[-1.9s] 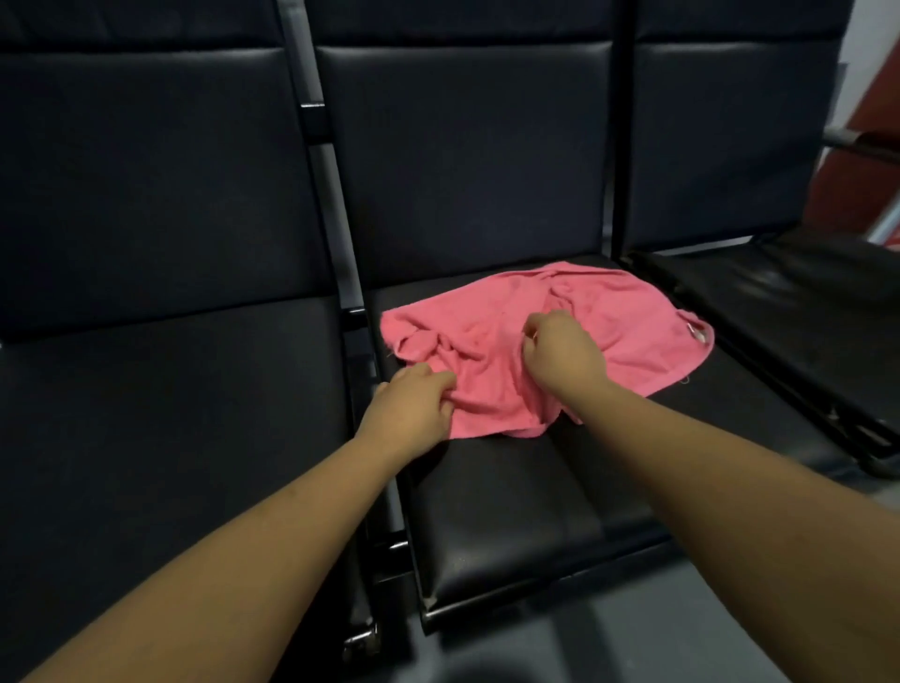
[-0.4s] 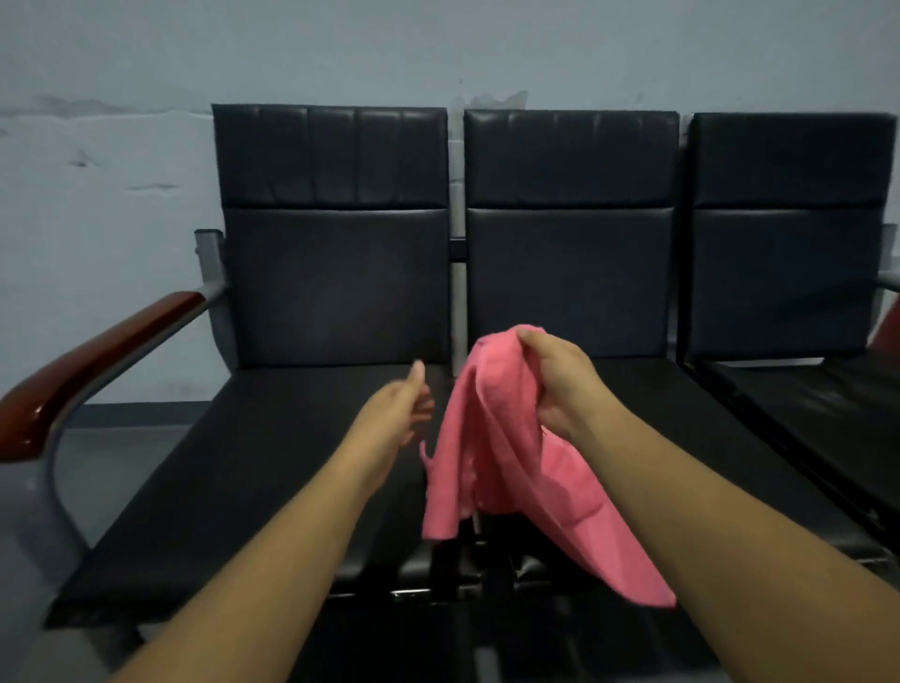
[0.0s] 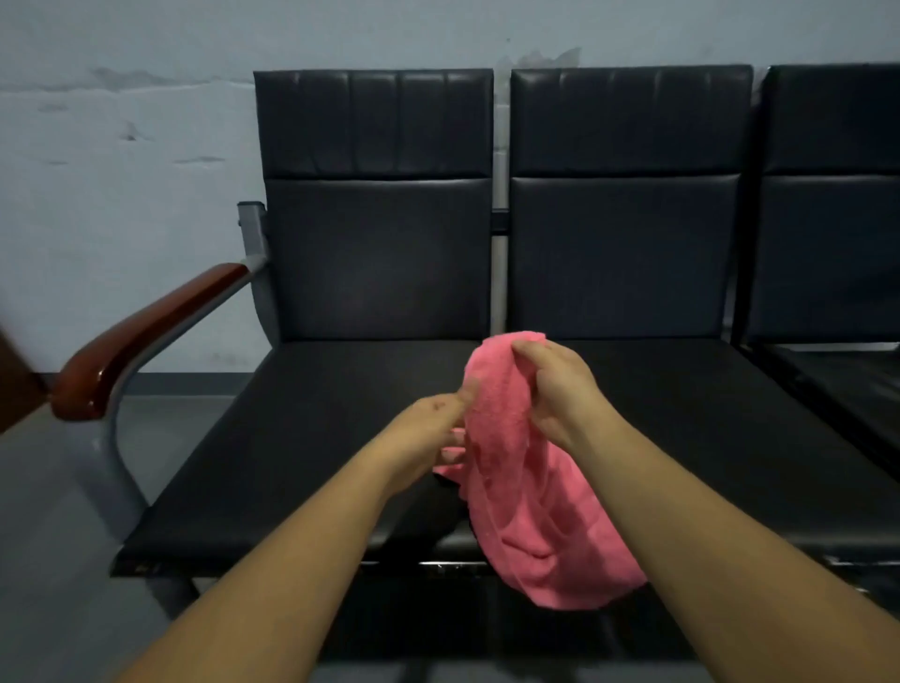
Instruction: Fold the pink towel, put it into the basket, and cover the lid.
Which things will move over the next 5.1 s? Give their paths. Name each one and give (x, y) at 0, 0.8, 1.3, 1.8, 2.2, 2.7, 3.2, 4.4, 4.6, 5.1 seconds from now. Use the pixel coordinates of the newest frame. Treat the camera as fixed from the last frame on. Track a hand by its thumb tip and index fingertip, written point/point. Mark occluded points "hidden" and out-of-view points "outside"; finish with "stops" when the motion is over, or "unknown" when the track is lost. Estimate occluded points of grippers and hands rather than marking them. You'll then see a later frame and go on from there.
pink towel: (532, 486) (495, 491) (481, 500) (473, 508) (470, 490) (445, 481) (446, 459) (390, 399) (386, 397) (380, 395)
left hand: (491, 380)/(491, 422) (401, 368)/(422, 371) (424, 381)/(422, 387) (427, 398)/(428, 398) (372, 393)/(377, 396) (321, 370)/(331, 374) (307, 338)/(321, 340) (227, 239)/(238, 234) (217, 257)/(227, 248) (271, 266)/(275, 254)
right hand: (513, 346)/(496, 345) (459, 421)/(441, 444) (487, 372)/(478, 377) (442, 395)/(433, 439) (484, 378)/(478, 391) (490, 377)/(480, 374) (516, 352)/(526, 368) (526, 273)/(516, 248) (539, 291)/(518, 297) (468, 279)/(467, 274)

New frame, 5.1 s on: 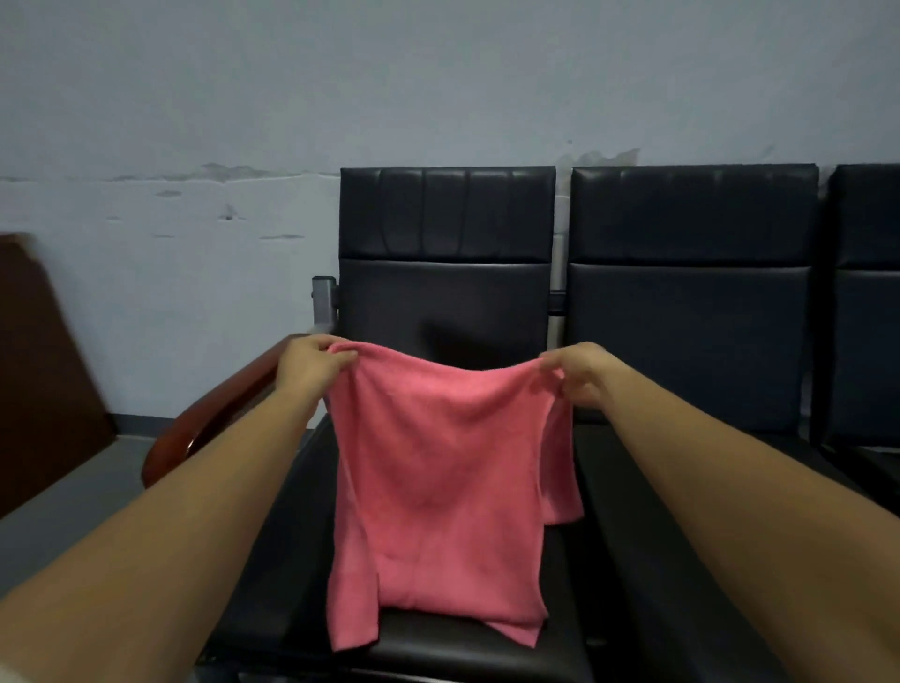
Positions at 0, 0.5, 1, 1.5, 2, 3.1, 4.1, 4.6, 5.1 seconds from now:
pink towel: (444, 490) (447, 332) (442, 517) (439, 531) (441, 603) (428, 567) (470, 574) stops
left hand: (352, 357)/(358, 347) (326, 271)/(337, 259) (335, 502)/(342, 499) (306, 565)/(313, 555) (304, 562)/(315, 576) (343, 538)/(300, 540) (419, 518)/(412, 521) (408, 558)/(383, 569) (399, 550)/(388, 560)
right hand: (535, 374)/(534, 369) (555, 252)/(558, 247) (564, 531)/(558, 511) (565, 547)/(567, 540) (563, 559)/(573, 565) (442, 545)/(454, 532) (433, 524)/(438, 556) (463, 570)/(453, 542) (456, 548)/(466, 521)

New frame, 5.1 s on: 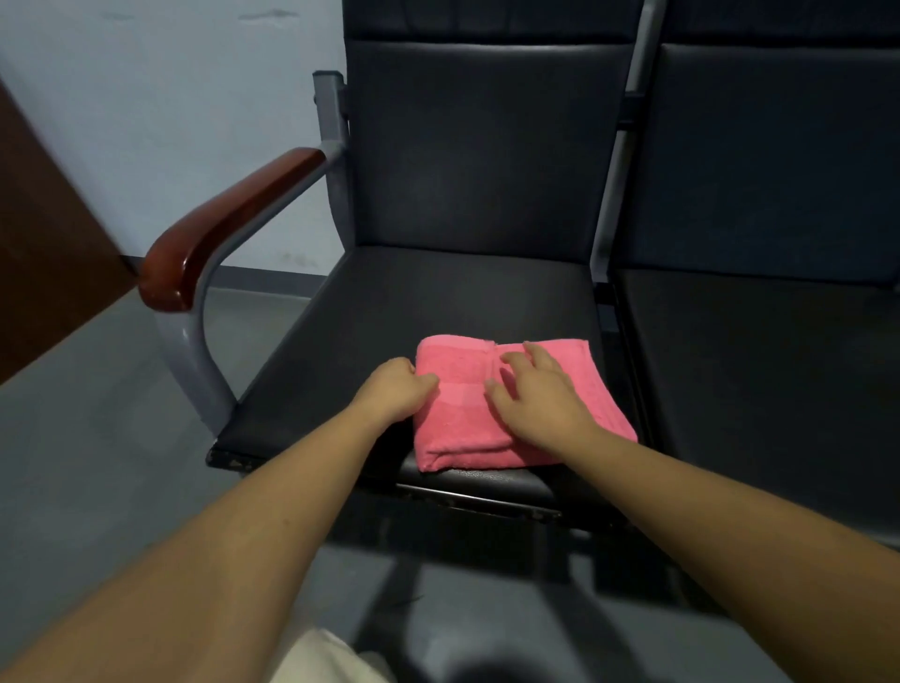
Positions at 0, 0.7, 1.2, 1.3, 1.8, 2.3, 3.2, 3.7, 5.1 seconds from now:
pink towel: (503, 403) (506, 409) (503, 413) (501, 418) (390, 327) outside outside outside outside
tan basket lid: hidden hidden hidden hidden hidden (89, 646) (89, 646) (100, 653) outside
left hand: (430, 382)/(419, 391) (458, 334)/(454, 347) (488, 378)/(461, 389) (488, 382)/(467, 390) (361, 289)/(356, 286) outside outside outside outside
right hand: (493, 382)/(504, 357) (515, 365)/(520, 391) (524, 366)/(527, 376) (537, 390)/(536, 385) (418, 327)/(409, 330) outside outside (34, 634)/(61, 611) outside

